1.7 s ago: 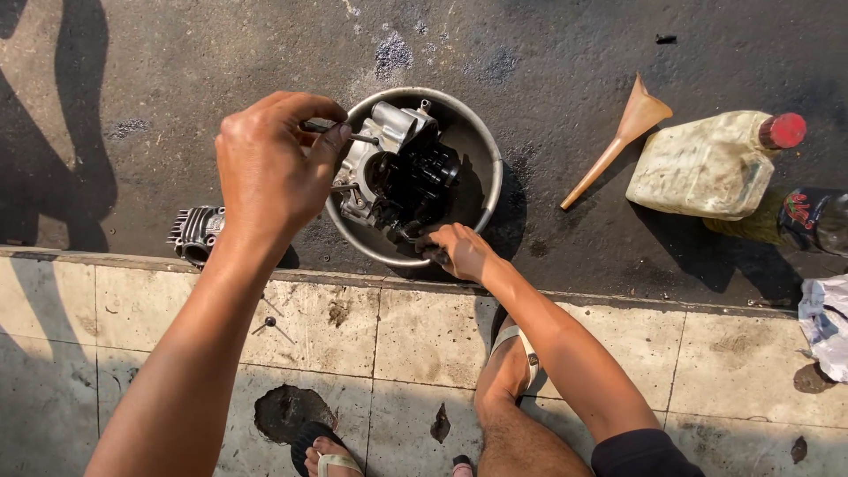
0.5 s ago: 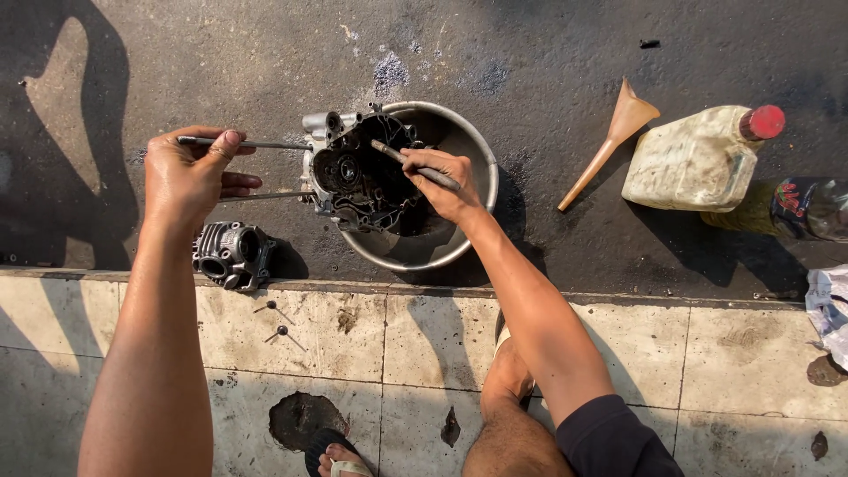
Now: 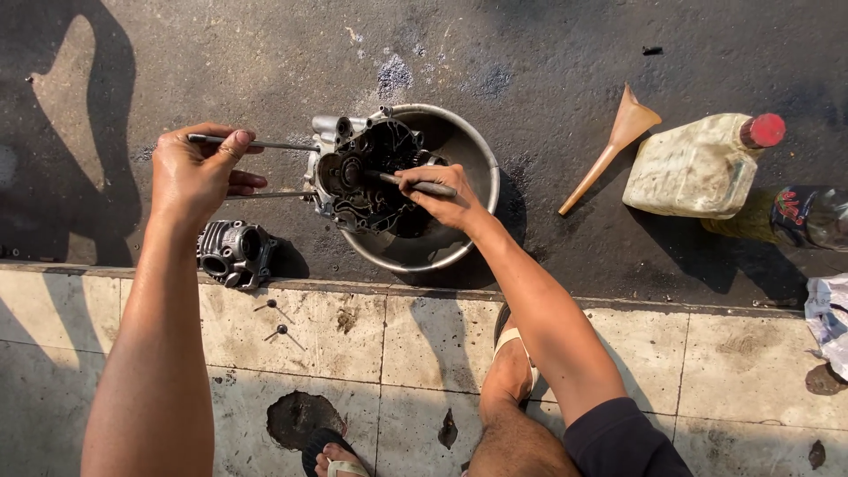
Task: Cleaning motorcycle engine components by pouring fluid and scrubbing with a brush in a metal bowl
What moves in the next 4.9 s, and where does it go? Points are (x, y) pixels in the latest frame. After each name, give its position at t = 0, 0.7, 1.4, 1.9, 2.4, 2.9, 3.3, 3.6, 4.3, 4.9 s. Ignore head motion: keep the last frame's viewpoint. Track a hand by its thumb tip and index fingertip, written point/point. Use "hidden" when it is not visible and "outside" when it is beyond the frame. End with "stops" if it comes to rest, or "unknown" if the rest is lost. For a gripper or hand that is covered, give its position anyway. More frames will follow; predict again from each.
metal engine crankcase with gears and studs: (363, 172) (374, 168) stops
paintbrush with dark handle: (395, 180) (432, 236) (437, 235) (439, 229) (453, 235) (446, 227) (426, 181) (431, 179) (435, 237) (433, 150)
left hand: (246, 135)/(249, 141) (268, 117)/(263, 121) (261, 121)/(258, 128) (268, 128)/(264, 132) (269, 131)/(268, 136) (271, 127)/(269, 137) (287, 132)/(286, 141) (282, 131)/(280, 139) (273, 120)/(271, 131) (278, 119)/(278, 131)
right hand: (413, 200)/(399, 185) (437, 243)/(432, 236) (437, 243)/(431, 234) (434, 234)/(428, 225) (454, 243)/(445, 237) (444, 235)/(436, 226) (413, 187)/(418, 177) (422, 187)/(424, 177) (442, 237)/(431, 238) (422, 159)/(426, 147)

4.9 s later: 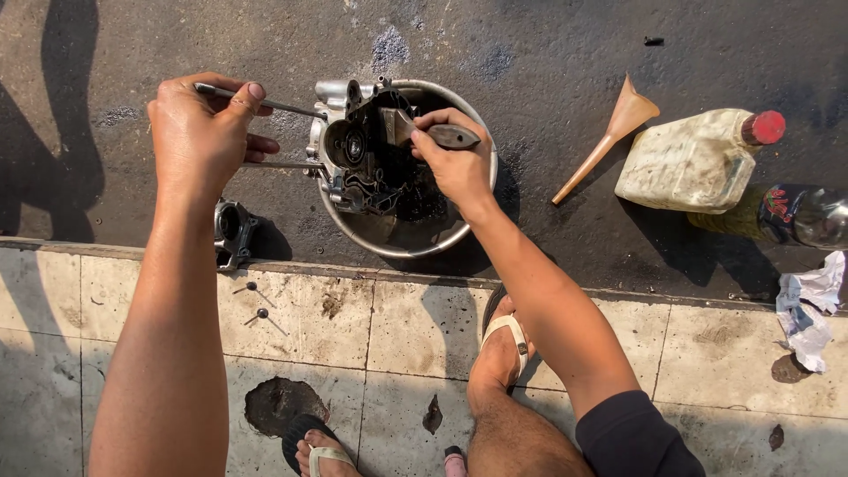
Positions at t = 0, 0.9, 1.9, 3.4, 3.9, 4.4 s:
metal engine crankcase with gears and studs: (364, 148) (364, 147) (377, 148) (380, 150) stops
paintbrush with dark handle: (424, 130) (421, 163) (439, 158) (443, 178) (430, 185) (438, 244)
left hand: (259, 88)/(259, 102) (297, 77)/(295, 86) (275, 81)/(270, 90) (312, 65)/(305, 72) (326, 68)/(319, 74) (334, 64)/(329, 69)
right hand: (412, 139)/(416, 126) (427, 166)/(413, 160) (425, 170)/(422, 164) (428, 178)/(430, 174) (416, 193)/(421, 185) (438, 250)/(432, 243)

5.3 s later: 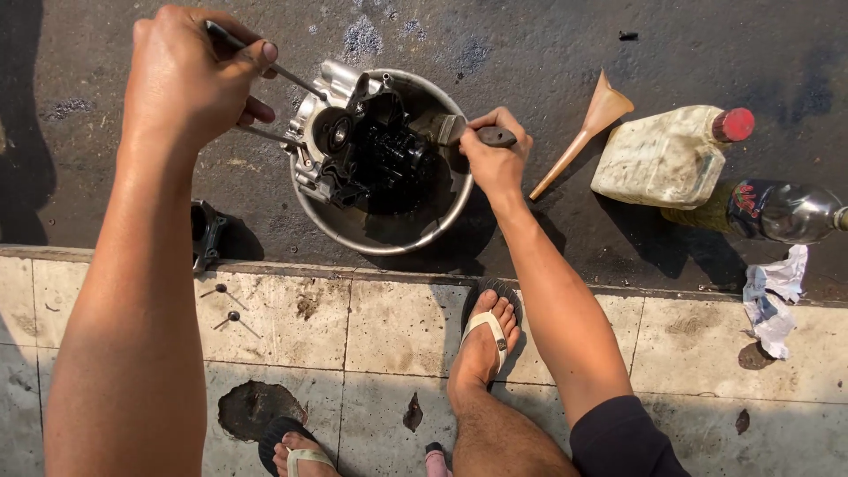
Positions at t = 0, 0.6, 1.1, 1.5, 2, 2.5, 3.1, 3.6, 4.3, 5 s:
metal engine crankcase with gears and studs: (355, 139) (358, 143) (351, 152) (346, 153) (350, 154) (345, 154) (344, 148) (346, 150) (358, 165) (351, 150)
paintbrush with dark handle: (472, 133) (446, 149) (427, 145) (421, 149) (439, 140) (424, 132) (436, 123) (436, 132) (452, 166) (452, 166)
left hand: (275, 47)/(263, 55) (282, 80)/(275, 87) (248, 114)/(242, 115) (247, 114)/(238, 114) (236, 122)/(235, 121) (228, 109)/(221, 113) (227, 99)/(221, 107) (228, 100)/(220, 109) (240, 98)/(220, 95) (221, 130)/(254, 139)
right hand: (466, 132)/(472, 131) (436, 148)/(444, 150) (433, 167)/(424, 154) (433, 165)/(418, 159) (454, 157)/(441, 147) (439, 153)/(428, 142) (449, 145)/(436, 132) (449, 150)/(437, 140) (631, 242)/(642, 235) (425, 127)/(400, 135)

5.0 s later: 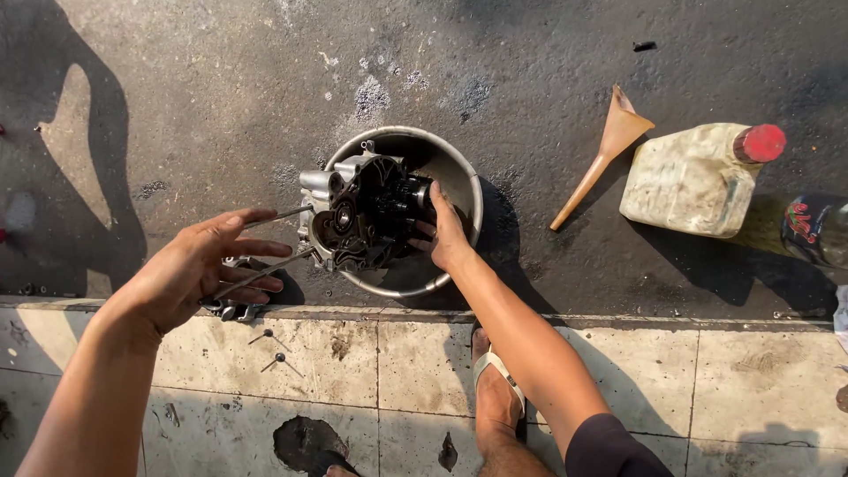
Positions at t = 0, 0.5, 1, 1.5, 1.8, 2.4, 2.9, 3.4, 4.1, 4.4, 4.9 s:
metal engine crankcase with gears and studs: (363, 212) (382, 221) (385, 211) (457, 125) (480, 177) (467, 247) (471, 224) (430, 218) (441, 207) (445, 212) (446, 212)
clear plastic bottle of yellow fluid: (799, 228) (799, 228) (799, 228) (799, 228) (799, 228) (799, 228) (799, 228) (799, 228) outside hidden hidden
left hand: (237, 215)/(274, 213) (315, 248)/(314, 267) (323, 359)/(323, 304) (433, 288)/(427, 253) (465, 244)/(461, 214) (455, 230)/(459, 196) (515, 266)/(431, 164) (415, 238)/(357, 160) (418, 210)/(400, 123) (484, 203)/(402, 125) (509, 223)/(436, 124)
right hand: (436, 183)/(420, 189) (417, 194)/(455, 218) (431, 175)/(443, 175) (510, 138)/(493, 95) (495, 223)/(489, 196) (465, 314)/(460, 291) (476, 282)/(489, 242) outside/(804, 180) outside outside (847, 259)/outside

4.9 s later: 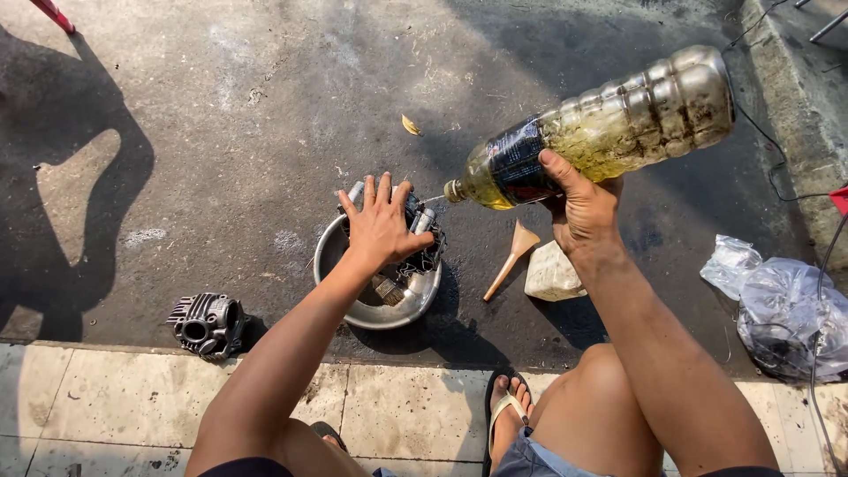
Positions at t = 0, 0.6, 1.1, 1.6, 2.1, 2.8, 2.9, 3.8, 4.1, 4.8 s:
metal engine crankcase with gears and studs: (403, 232) (404, 232) (401, 229) (400, 228) (399, 228) (392, 216) (387, 218) (367, 206) (370, 204) (389, 218)
clear plastic bottle of yellow fluid: (592, 134) (572, 147) (581, 148) (565, 152) (546, 151) (561, 141) (563, 141) (549, 142) (549, 149) (558, 149)
left hand: (439, 235)/(405, 187) (434, 223)/(408, 184) (427, 237)/(411, 177) (415, 221)/(395, 185) (411, 216)/(378, 172) (394, 204)/(375, 168) (386, 208)/(391, 172) (390, 235)/(373, 170) (394, 232)/(377, 168) (398, 220)/(396, 166)
right hand: (538, 163)/(558, 154) (503, 181)/(544, 142) (506, 183)/(559, 136) (487, 199)/(533, 150) (482, 196)/(518, 144) (492, 194)/(535, 133) (485, 191)/(530, 136) (472, 190)/(515, 144) (470, 200)/(499, 153) (487, 196)/(538, 142)

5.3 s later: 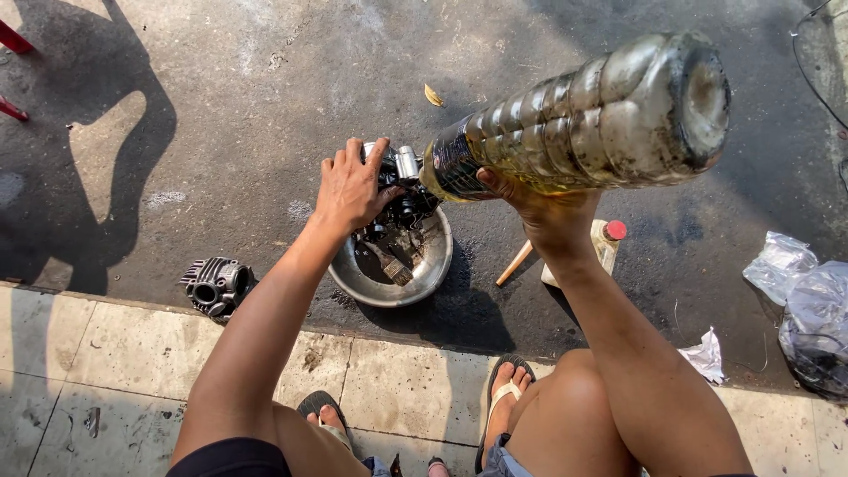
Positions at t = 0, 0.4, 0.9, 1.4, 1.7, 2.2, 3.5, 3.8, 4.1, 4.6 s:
metal engine crankcase with gears and studs: (394, 187) (389, 184) (386, 182) (385, 198) (395, 203) (390, 190) (352, 181) (361, 186) (367, 192) (377, 197)
clear plastic bottle of yellow fluid: (572, 129) (549, 152) (555, 151) (572, 141) (553, 125) (556, 140) (561, 149) (563, 142) (568, 141) (554, 144)
left hand: (397, 188)/(384, 140) (398, 181)/(377, 135) (402, 181)/(377, 132) (391, 196)/(385, 147) (403, 184)/(400, 156) (395, 175)/(384, 153) (367, 213)/(362, 159) (371, 228)/(366, 183) (376, 234)/(372, 188) (375, 247)/(381, 167)
right hand: (497, 174)/(533, 127) (469, 202)/(505, 154) (469, 204)/(498, 161) (494, 184)/(544, 123) (478, 184)/(519, 124) (481, 197)/(521, 143) (472, 195)/(516, 149) (481, 183)/(475, 166) (488, 189)/(529, 145) (468, 187)/(503, 150)

